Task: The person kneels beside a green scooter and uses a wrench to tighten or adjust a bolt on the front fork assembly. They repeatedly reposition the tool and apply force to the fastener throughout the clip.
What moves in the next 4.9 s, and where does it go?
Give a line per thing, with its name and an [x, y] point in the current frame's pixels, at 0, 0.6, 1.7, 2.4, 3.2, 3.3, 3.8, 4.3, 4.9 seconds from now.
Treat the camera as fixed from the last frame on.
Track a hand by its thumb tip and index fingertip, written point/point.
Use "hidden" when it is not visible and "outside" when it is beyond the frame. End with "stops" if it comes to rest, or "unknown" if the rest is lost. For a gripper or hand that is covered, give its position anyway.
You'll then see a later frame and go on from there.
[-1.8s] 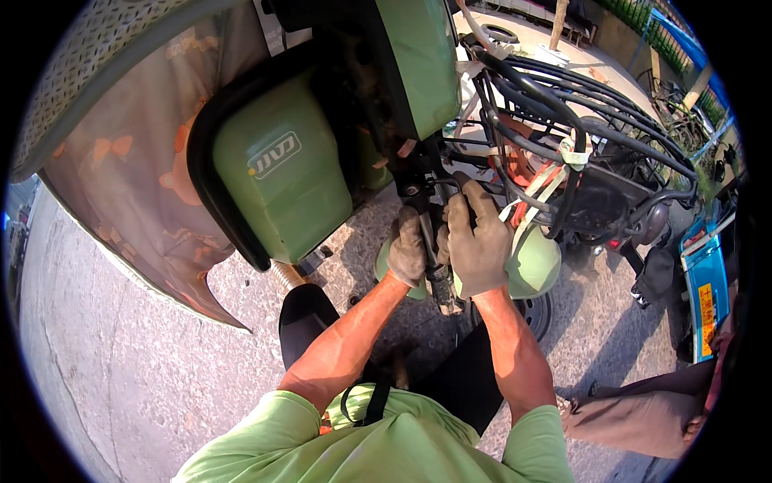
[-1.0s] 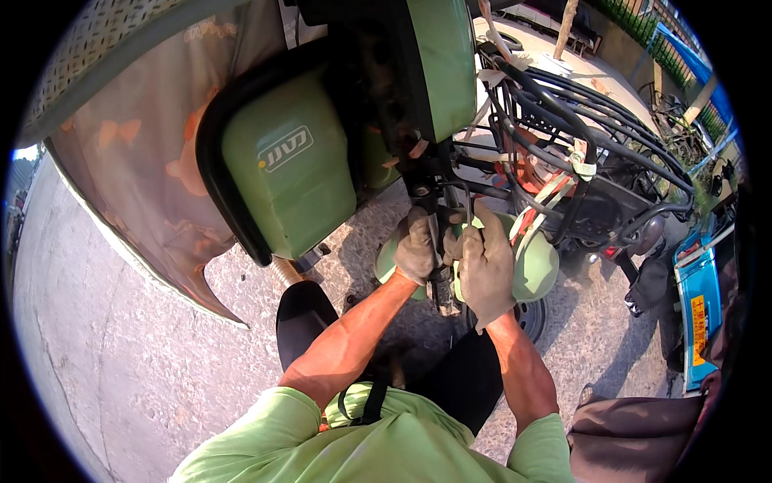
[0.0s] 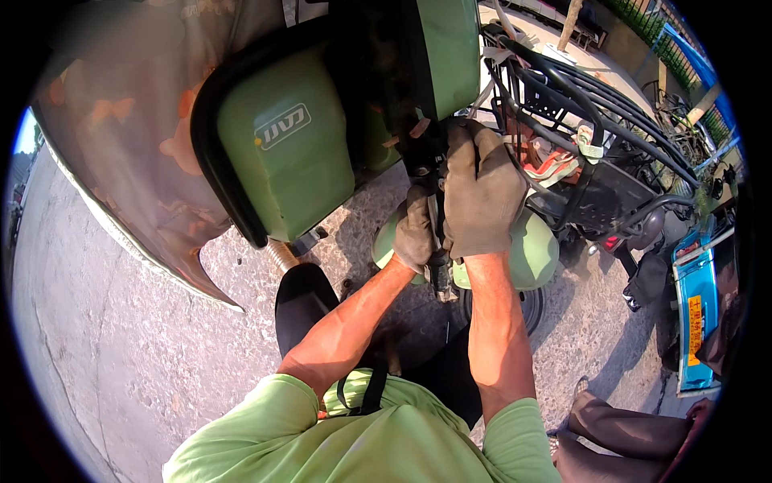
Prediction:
L-shaped metal hex wrench: [452, 179] [446, 166] [458, 167] [461, 218] [457, 169] [457, 169] [468, 190] [464, 188] [462, 194]
left hand: [424, 207]/[426, 194] [426, 205]/[430, 189] [420, 193]/[434, 198] [417, 195]/[441, 202] [413, 196]/[428, 197] [411, 196]/[426, 194] [418, 198]/[440, 200] [423, 197]/[445, 203] [438, 207]/[443, 199]
right hand: [461, 139]/[464, 141] [468, 144]/[457, 147] [471, 163]/[474, 162] [474, 186]/[475, 173] [469, 179]/[469, 177] [469, 175]/[470, 175] [471, 213]/[460, 209] [468, 210]/[450, 237] [474, 201]/[470, 239]

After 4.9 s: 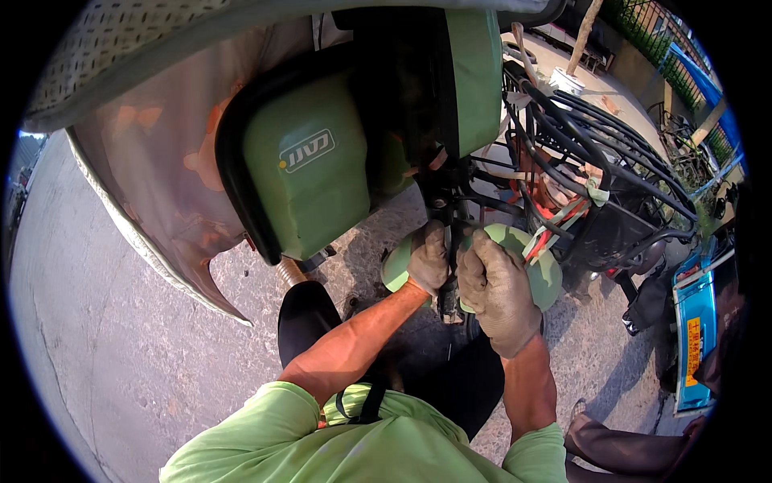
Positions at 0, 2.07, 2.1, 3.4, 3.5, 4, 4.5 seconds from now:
L-shaped metal hex wrench: [470, 225] hidden hidden [473, 233] [457, 257] [477, 212] [470, 201]
left hand: [445, 233]/[450, 225] [430, 228]/[445, 227] [429, 226]/[445, 227] [465, 249]/[465, 234] [460, 249]/[461, 237] [431, 227]/[442, 235] [427, 225]/[440, 231]
right hand: [481, 232]/[477, 268] [455, 151]/[483, 110] [460, 162]/[484, 124] [487, 265]/[469, 202] [485, 286]/[468, 214] [482, 231]/[483, 210] [476, 218]/[479, 207]

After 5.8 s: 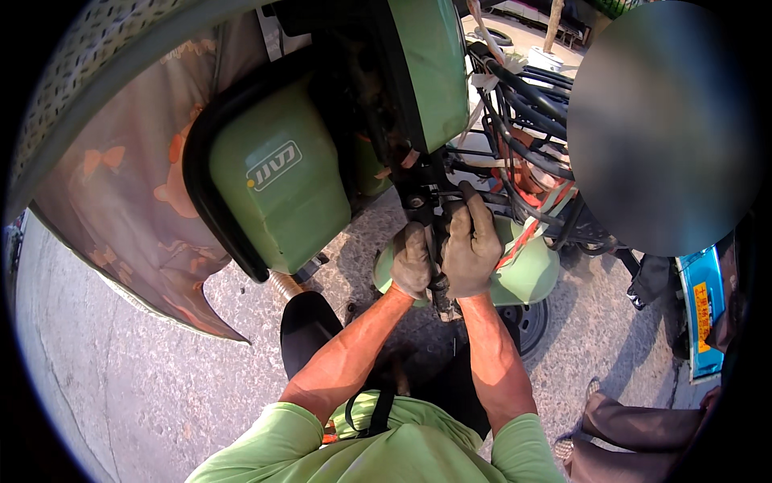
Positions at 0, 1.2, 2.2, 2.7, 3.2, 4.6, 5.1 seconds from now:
L-shaped metal hex wrench: [452, 193] hidden hidden hidden hidden [454, 256] [447, 196]
left hand: [413, 227]/[427, 229] [460, 226]/[462, 215] [450, 224]/[453, 211] [449, 227]/[453, 216] [441, 241]/[441, 221] [412, 225]/[437, 230] [409, 226]/[427, 229]
right hand: [464, 208]/[467, 185] [486, 214]/[473, 228] [462, 235]/[462, 196] [463, 113]/[475, 84] [459, 196]/[458, 184] [464, 223]/[463, 205] [459, 205]/[456, 192]

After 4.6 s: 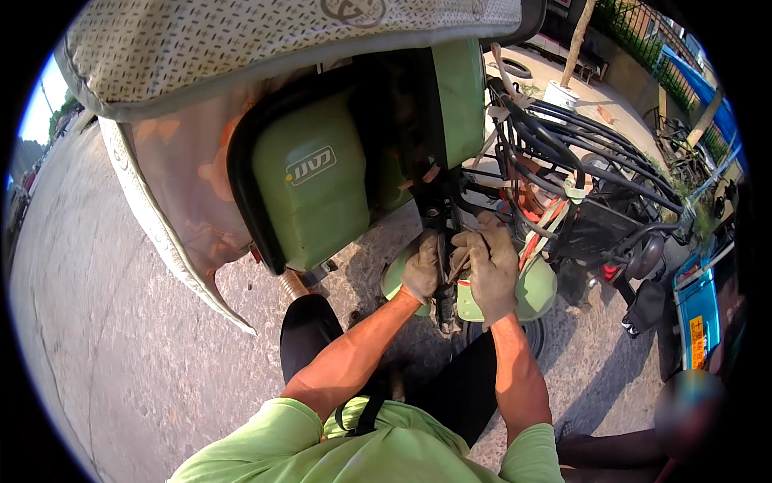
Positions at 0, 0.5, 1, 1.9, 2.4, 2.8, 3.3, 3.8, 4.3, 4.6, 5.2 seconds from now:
L-shaped metal hex wrench: [460, 266] [458, 211] hidden hidden hidden hidden hidden hidden [459, 207] stops
left hand: [424, 236]/[445, 244] [421, 237]/[436, 243] [418, 236]/[441, 251] [449, 232]/[469, 251] [450, 232]/[468, 249] [461, 247]/[461, 233] [459, 244]/[460, 230] [457, 254]/[454, 231] [425, 236]/[437, 237] stops
right hand: [471, 236]/[471, 221] [468, 220]/[466, 209] [464, 214]/[464, 209] [481, 210]/[480, 211] [479, 213]/[478, 220] [487, 211]/[496, 194] [487, 208]/[495, 196] [481, 220]/[490, 205] [472, 218]/[475, 198] [472, 218]/[472, 198] [468, 216]/[466, 199]

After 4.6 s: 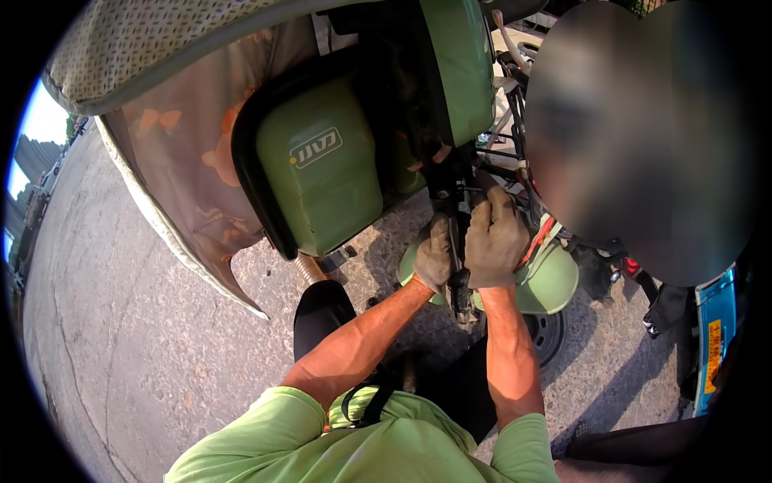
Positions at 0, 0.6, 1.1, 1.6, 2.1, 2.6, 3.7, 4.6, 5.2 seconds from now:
L-shaped metal hex wrench: [472, 190] [471, 190] [478, 195] [480, 199] [473, 189] [467, 211] hidden hidden hidden
left hand: [435, 218]/[454, 223] [435, 217]/[456, 227] [437, 217]/[458, 223] [436, 217]/[458, 227] [436, 215]/[462, 224] [439, 219]/[461, 230] [446, 223]/[460, 229] [480, 235]/[482, 212] [468, 219]/[480, 212]
right hand: [487, 201]/[487, 180] [483, 199]/[481, 181] [482, 220]/[495, 194] [480, 225]/[491, 204] [480, 215]/[486, 189] [476, 222]/[477, 199] [490, 159]/[491, 153] [509, 194]/[510, 167] [487, 206]/[481, 201]

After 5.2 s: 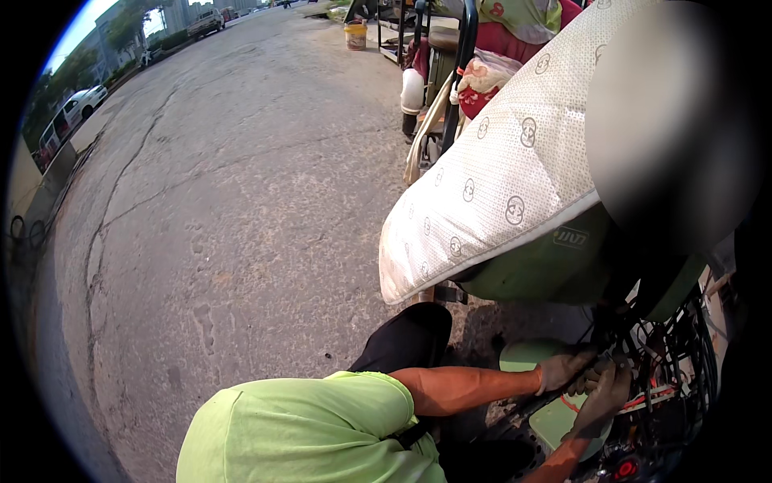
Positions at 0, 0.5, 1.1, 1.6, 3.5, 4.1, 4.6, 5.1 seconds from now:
L-shaped metal hex wrench: hidden [600, 358] [612, 348] [613, 345] [610, 374] [617, 343] hidden hidden
left hand: [589, 359]/[593, 360] [573, 352]/[575, 362] [579, 341]/[578, 363] [581, 342]/[576, 369] [581, 353]/[577, 366] [585, 344]/[577, 373] [580, 342]/[576, 376] [585, 359]/[584, 372]
right hand: [615, 364]/[611, 357] [606, 366]/[613, 358] [612, 361]/[614, 354] [615, 359]/[612, 356] [593, 379]/[596, 380] [623, 346]/[618, 351] [634, 328]/[623, 339] [628, 347]/[632, 350]

